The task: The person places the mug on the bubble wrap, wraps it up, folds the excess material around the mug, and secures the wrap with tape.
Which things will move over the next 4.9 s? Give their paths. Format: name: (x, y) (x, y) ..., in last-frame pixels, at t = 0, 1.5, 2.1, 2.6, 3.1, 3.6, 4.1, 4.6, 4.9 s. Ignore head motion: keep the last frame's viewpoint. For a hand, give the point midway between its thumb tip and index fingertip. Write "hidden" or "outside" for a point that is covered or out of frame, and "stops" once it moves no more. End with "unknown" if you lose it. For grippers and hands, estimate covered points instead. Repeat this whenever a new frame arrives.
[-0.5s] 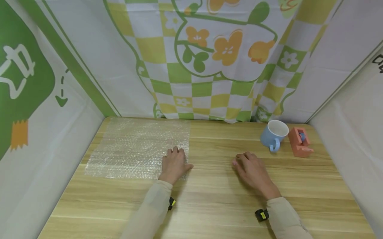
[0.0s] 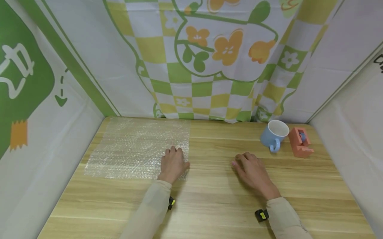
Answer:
clear bubble wrap sheet: (142, 148) (170, 151) (174, 152) (173, 153) (173, 153) (172, 153) (182, 153) (199, 153) (206, 154)
left hand: (180, 161) (205, 164) (204, 159) (188, 157) (171, 157) (168, 156) (183, 156) (192, 157) (197, 158)
right hand: (229, 159) (230, 160) (221, 160) (212, 159) (206, 157) (206, 158) (218, 158) (235, 159) (243, 159)

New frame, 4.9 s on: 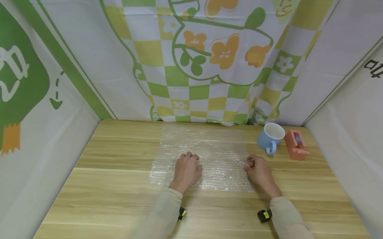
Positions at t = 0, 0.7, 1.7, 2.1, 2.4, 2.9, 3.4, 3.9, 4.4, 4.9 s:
clear bubble wrap sheet: (203, 157) (212, 155) stops
light blue mug: (271, 138) (271, 138) (271, 138) (271, 138) (271, 138) (272, 137) (272, 137) (273, 137) (269, 136) (253, 142)
left hand: (194, 161) (193, 162) (182, 165) (184, 167) (184, 168) stops
right hand: (240, 162) (248, 160) (247, 151) (257, 150) (264, 148) (262, 147) (264, 145) (265, 144) (261, 145) (248, 151)

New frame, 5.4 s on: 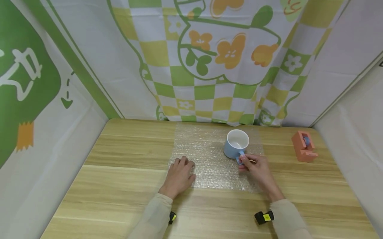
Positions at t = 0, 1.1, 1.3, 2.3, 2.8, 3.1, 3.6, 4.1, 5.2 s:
light blue mug: (236, 145) (220, 144) stops
left hand: (189, 169) (189, 169) (189, 169) (193, 161) (208, 141) (216, 137) (218, 137) (218, 138) (205, 137)
right hand: (234, 157) (220, 155) (222, 155) (238, 169) stops

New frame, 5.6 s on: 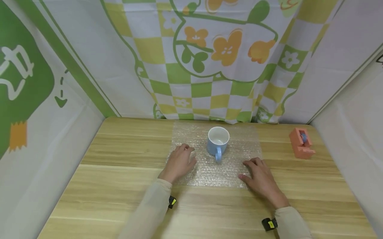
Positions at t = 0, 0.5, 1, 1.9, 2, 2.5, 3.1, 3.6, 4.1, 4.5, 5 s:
left hand: (190, 153) (185, 165) (184, 165) (185, 166) (184, 166) (185, 166) (184, 166) (185, 165) (184, 165) (185, 166) (186, 169)
right hand: (235, 167) (235, 167) (239, 172) (252, 174) (252, 174) (253, 181) (252, 176) (257, 168) (253, 162) (256, 165) (256, 164)

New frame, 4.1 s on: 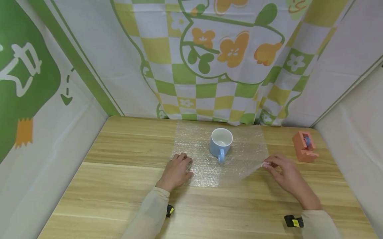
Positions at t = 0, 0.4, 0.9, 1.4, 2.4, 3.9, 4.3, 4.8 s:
clear bubble wrap sheet: (220, 154) (220, 154) (221, 157) (220, 157) (209, 156) stops
right hand: (256, 164) (259, 167) (259, 167) (255, 156) (217, 132) (210, 132) stops

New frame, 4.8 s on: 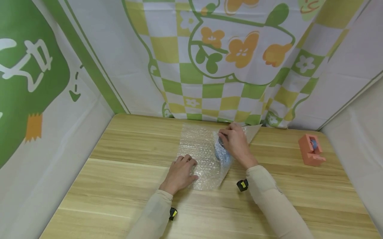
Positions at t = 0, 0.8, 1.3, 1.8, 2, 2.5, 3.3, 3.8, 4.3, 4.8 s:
left hand: (192, 169) (192, 169) (192, 167) (183, 140) (181, 135) (181, 129) (199, 133) (205, 137) (209, 139) (213, 143)

